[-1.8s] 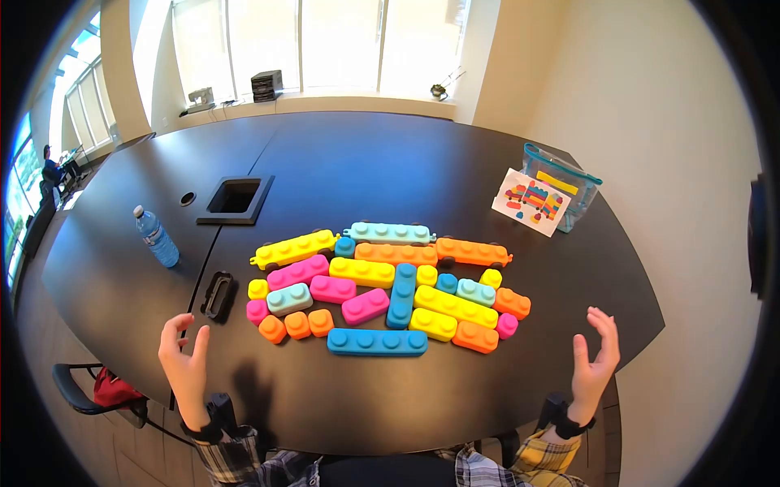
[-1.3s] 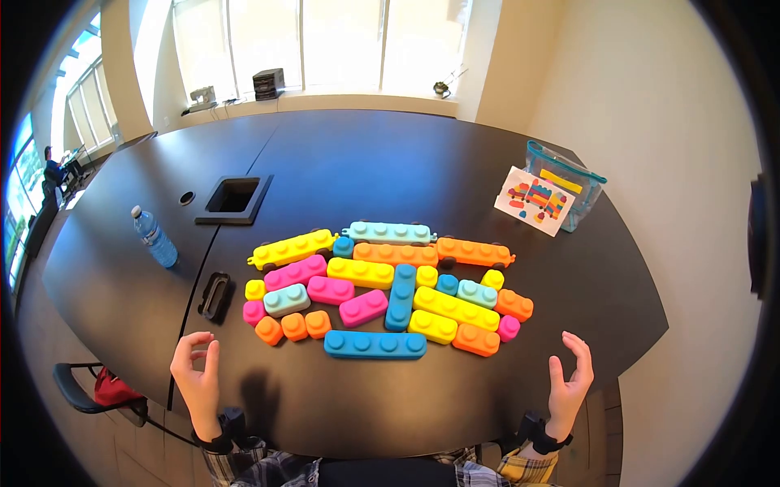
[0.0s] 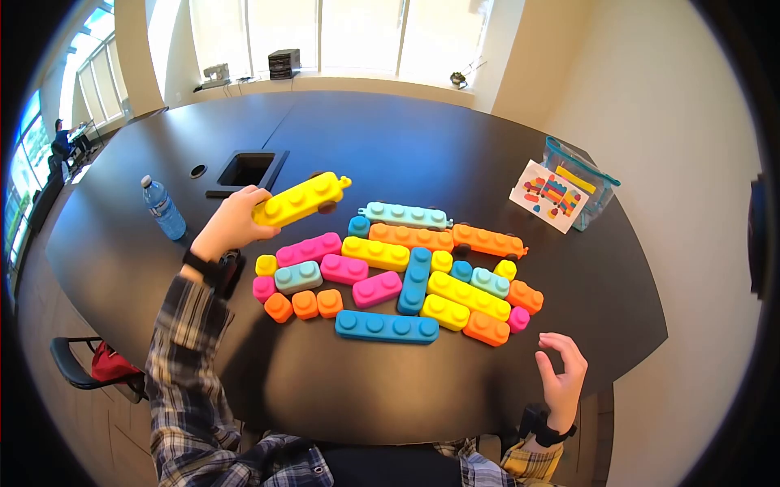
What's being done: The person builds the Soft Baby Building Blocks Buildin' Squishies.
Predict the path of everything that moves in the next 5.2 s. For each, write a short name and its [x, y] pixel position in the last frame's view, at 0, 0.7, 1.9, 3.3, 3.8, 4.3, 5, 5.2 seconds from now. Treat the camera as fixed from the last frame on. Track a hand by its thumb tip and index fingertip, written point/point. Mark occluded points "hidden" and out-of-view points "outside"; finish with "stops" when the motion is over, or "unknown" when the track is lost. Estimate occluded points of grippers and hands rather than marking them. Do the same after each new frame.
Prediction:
yellow wheeled base block: [296, 201] [401, 364] [398, 348] stops
pink one-stud block: [263, 287] [263, 287] [263, 287] [281, 300] [354, 341] stops
left hand: [275, 230]/[270, 202] [374, 379]/[374, 348] [368, 357]/[357, 333] [280, 309]/[273, 283] [354, 350]/[349, 334] [355, 350]/[349, 333] [329, 297]/[324, 281] [287, 253]/[282, 237]
right hand: [536, 352]/[544, 340] [448, 372]/[450, 354] [440, 354]/[443, 339] [441, 354]/[443, 348] [440, 354]/[440, 347] [439, 355]/[439, 348] [438, 361]/[438, 348] [435, 363]/[437, 348]

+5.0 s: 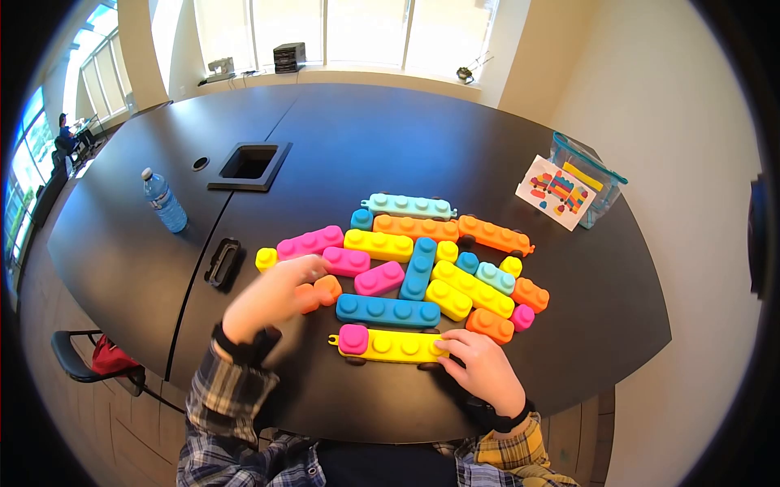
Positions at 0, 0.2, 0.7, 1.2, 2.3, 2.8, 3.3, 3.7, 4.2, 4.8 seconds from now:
pink three-stud block: [310, 242] [311, 242] [310, 225] [407, 310] [406, 342] stops
yellow one-stud block: [266, 258] [266, 258] [266, 258] [266, 258] [266, 258] [266, 258] [266, 258] [266, 258] [265, 257] [357, 329]
left hand: [330, 291]/[326, 274] [289, 245]/[283, 230] [287, 226]/[282, 214] [373, 318]/[378, 287] [354, 350]/[355, 325] [353, 352]/[353, 327] [353, 352]/[354, 329] [349, 346]/[356, 322] [265, 270]/[267, 245] [352, 348]/[367, 304]
right hand: [441, 358]/[441, 345] [438, 361]/[440, 345] [453, 356]/[453, 338] [426, 334]/[424, 286] [421, 355]/[419, 326] [425, 356]/[423, 324] [442, 353]/[443, 332] [444, 353]/[446, 332] [441, 353]/[443, 332] [434, 352]/[437, 330]

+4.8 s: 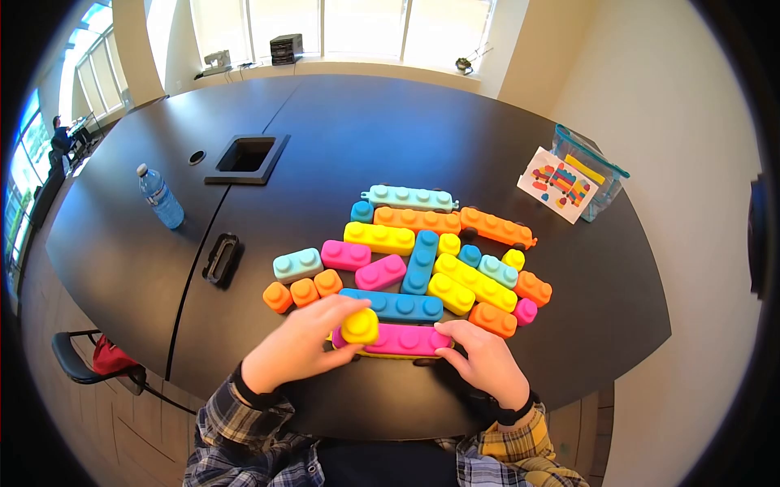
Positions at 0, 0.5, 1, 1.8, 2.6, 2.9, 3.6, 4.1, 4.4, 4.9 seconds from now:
pink three-stud block: [411, 340] [409, 340] [409, 340] [402, 340] [396, 346] [389, 351] [389, 352] [390, 352] hidden hidden
yellow one-stud block: [360, 326] [376, 334] [377, 335] [371, 333] [371, 333] [368, 334] [369, 334] [372, 335] [365, 337] [365, 337]
light blue two-stud block: [297, 264] [297, 264] [297, 264] [311, 253] [428, 328] [418, 336] stops
orange one-stud block: [278, 297] [278, 297] [278, 297] [278, 297] [278, 297] [278, 297] [278, 297] [278, 297] [278, 291] [277, 281]
left hand: [355, 345]/[369, 300] [371, 351]/[385, 312] [369, 354]/[384, 310] [295, 260]/[291, 238] [352, 351]/[353, 306] [351, 350]/[352, 320] [350, 349]/[353, 322] [351, 350]/[355, 320] [313, 325]/[307, 286] [281, 294]/[277, 266]
right hand: [438, 347]/[440, 325] [435, 348]/[437, 325] [434, 348]/[436, 325] [431, 349]/[432, 325] [435, 345]/[440, 307] [423, 354]/[423, 319] [421, 352]/[422, 321] [432, 350]/[438, 321] [431, 349]/[436, 321] unknown

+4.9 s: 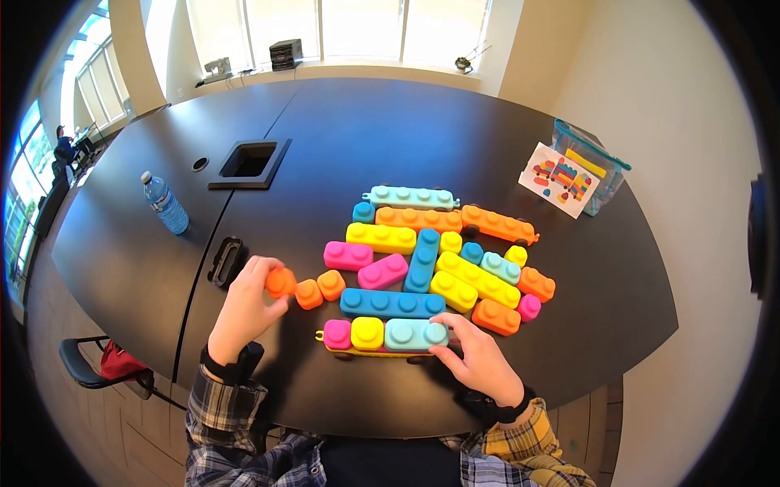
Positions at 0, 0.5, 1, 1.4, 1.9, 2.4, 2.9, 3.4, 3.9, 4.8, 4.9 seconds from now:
yellow wheeled base block: [392, 355] [402, 356] [396, 356] [376, 355] [372, 359] [385, 356] [382, 355] [379, 356] [365, 337] [303, 257] [302, 257]
pink three-stud block: hidden hidden hidden hidden [392, 356] [392, 354] [391, 353] [391, 352] [358, 310] [312, 247] [311, 247]
yellow one-stud block: [367, 332] [367, 332] [367, 332] [367, 332] [367, 332] [363, 333] [363, 332] [364, 332] [333, 319] [282, 239] [281, 240]
light blue two-stud block: [423, 335] [426, 335] [427, 334] [427, 335] [423, 337] [419, 345] [412, 349] [412, 348] [375, 304] [320, 233] [319, 234]
orange one-stud block: [280, 282] [400, 329] [399, 331] [399, 331] [399, 331] [399, 331] [399, 331] [399, 330] [373, 314] [302, 217] [302, 218]
orange one-stud block: [308, 293] [308, 293] [308, 293] [307, 294] [399, 287] [442, 325] [434, 332] [436, 329] [422, 310] [327, 206] [326, 207]
left hand: [285, 295]/[280, 267] [396, 347]/[407, 308] [379, 340]/[387, 283] [304, 305]/[301, 279] [382, 307]/[391, 264] [372, 358]/[371, 294] [357, 347]/[359, 305] [353, 355]/[357, 318] [335, 337]/[333, 304] [291, 265]/[283, 237] [291, 266]/[282, 239]

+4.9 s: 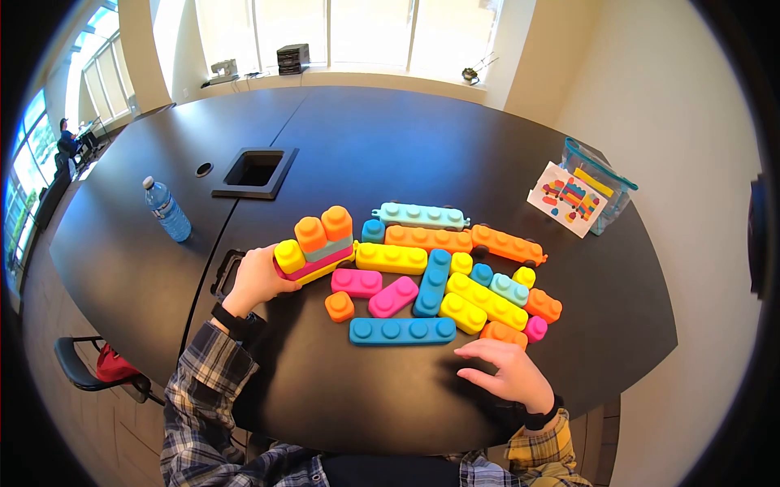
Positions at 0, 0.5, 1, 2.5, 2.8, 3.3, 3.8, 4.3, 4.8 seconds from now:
light blue wheeled base block: [422, 215] [422, 215] [419, 215] [413, 373] [413, 371] [412, 367] [412, 365] [417, 365] [422, 365]
left hand: [298, 282]/[290, 254] [294, 295]/[287, 260] [307, 329]/[294, 293] [376, 390]/[376, 355] [373, 386]/[369, 354] [370, 383]/[368, 350] [371, 383]/[370, 349] [363, 371]/[369, 353] [366, 368]/[372, 353]
right hand: [460, 372]/[459, 351] [473, 278]/[473, 256] [440, 218]/[439, 204] [437, 388]/[437, 358] [444, 384]/[446, 358] [461, 371]/[469, 365] [469, 367]/[474, 358] [464, 243]/[463, 230] [465, 239]/[466, 232]

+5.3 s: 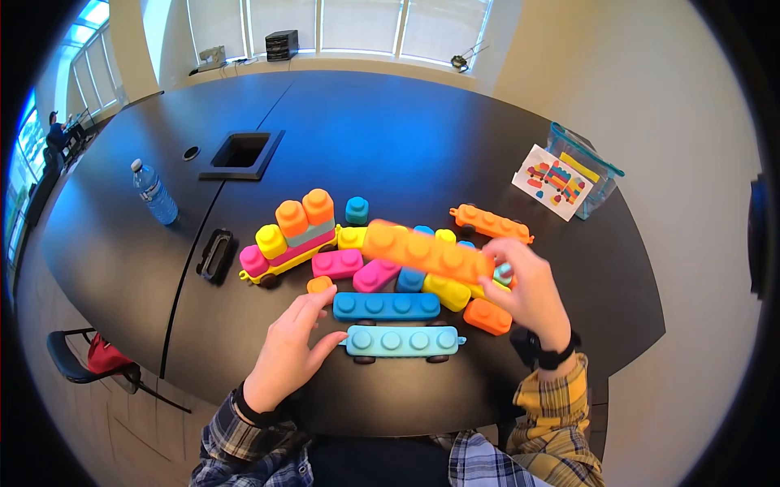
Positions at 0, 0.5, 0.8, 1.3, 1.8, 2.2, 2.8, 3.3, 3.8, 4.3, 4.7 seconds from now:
orange four-stud block: [428, 253] [404, 337] [404, 336] [401, 338] [399, 337] [398, 337] [399, 337] [399, 337] [399, 336] hidden hidden
teal one-stud block: [357, 209] [357, 209] [357, 209] [357, 209] [357, 209] [357, 209] [357, 209] [354, 239] [351, 274] [349, 314] [356, 332]
left hand: [340, 333]/[335, 289] [354, 347]/[357, 319] [357, 347]/[355, 319] [356, 349]/[357, 321] [350, 344]/[353, 318] unknown
right hand: [482, 278]/[489, 251] [453, 344]/[455, 324] [453, 346]/[451, 322] [447, 345]/[447, 323] [442, 348]/[448, 327] stops

